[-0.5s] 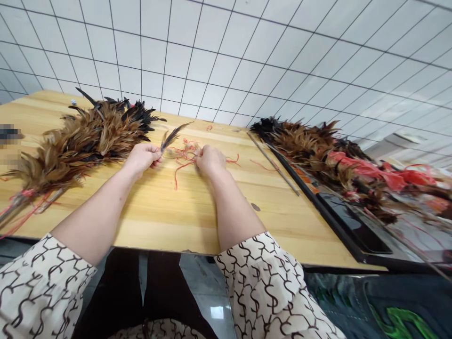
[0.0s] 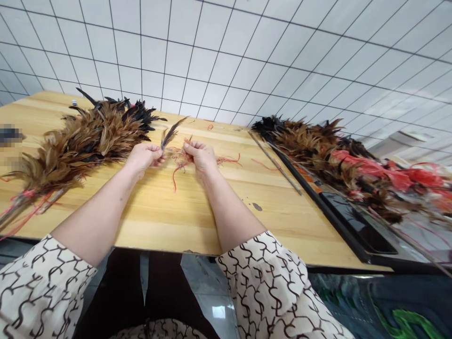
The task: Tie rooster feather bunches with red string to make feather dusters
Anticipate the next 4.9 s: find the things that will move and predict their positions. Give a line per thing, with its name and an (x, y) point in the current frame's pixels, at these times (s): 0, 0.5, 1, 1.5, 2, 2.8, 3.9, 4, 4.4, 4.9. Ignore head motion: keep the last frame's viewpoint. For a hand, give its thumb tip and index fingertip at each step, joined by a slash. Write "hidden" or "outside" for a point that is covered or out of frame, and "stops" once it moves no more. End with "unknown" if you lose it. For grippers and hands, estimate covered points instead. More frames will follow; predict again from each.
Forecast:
small bunch of brown and black rooster feathers: (170, 134) (166, 130) (170, 131) (175, 136) (187, 144) (170, 135) (172, 132) (172, 133) (177, 137) (187, 145)
left hand: (166, 154)/(163, 154) (161, 150)/(158, 150) (167, 151)/(163, 152) (169, 156)/(165, 155) (175, 161)/(168, 161) (163, 154)/(160, 154) (169, 154)/(163, 154) (169, 154)/(165, 155) (170, 159)/(167, 157) (171, 161)/(168, 163)
right hand: (180, 143)/(186, 150) (175, 147)/(182, 149) (171, 149)/(178, 150) (172, 147)/(179, 148) (164, 148)/(173, 147) (199, 151)/(200, 155) (178, 149)/(184, 147) (173, 151)/(179, 147) (166, 153)/(171, 151) (164, 151)/(169, 150)

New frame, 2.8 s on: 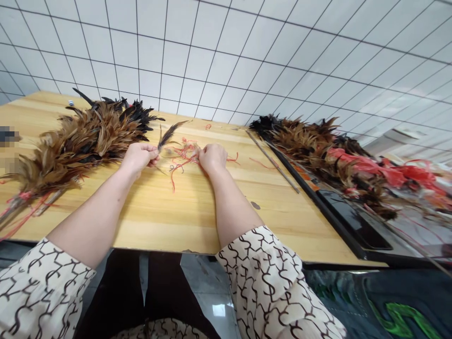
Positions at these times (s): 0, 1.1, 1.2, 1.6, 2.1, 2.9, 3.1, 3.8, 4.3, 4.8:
small bunch of brown and black rooster feathers: (167, 135) (169, 132) (170, 133) (174, 137) (184, 144) (159, 128) (159, 127) (161, 128) (161, 127) (162, 123)
tangle of red string: (187, 154) (187, 154) (187, 154) (187, 154) (187, 154) (187, 154) (187, 154) (207, 160) (205, 159) (181, 159)
left hand: (161, 154)/(157, 154) (166, 154)/(161, 154) (167, 154)/(163, 155) (168, 158)/(165, 157) (169, 161)/(166, 163) (154, 148)/(151, 148) (155, 148)/(151, 147) (157, 147)/(152, 148) stops
right hand: (197, 150)/(198, 155) (176, 148)/(182, 146) (171, 151)/(177, 147) (164, 153)/(169, 151) (162, 150)/(167, 150) (182, 151)/(183, 151) (175, 162)/(175, 162) (179, 163)/(176, 164) (171, 151)/(172, 151) (184, 151)/(183, 152)

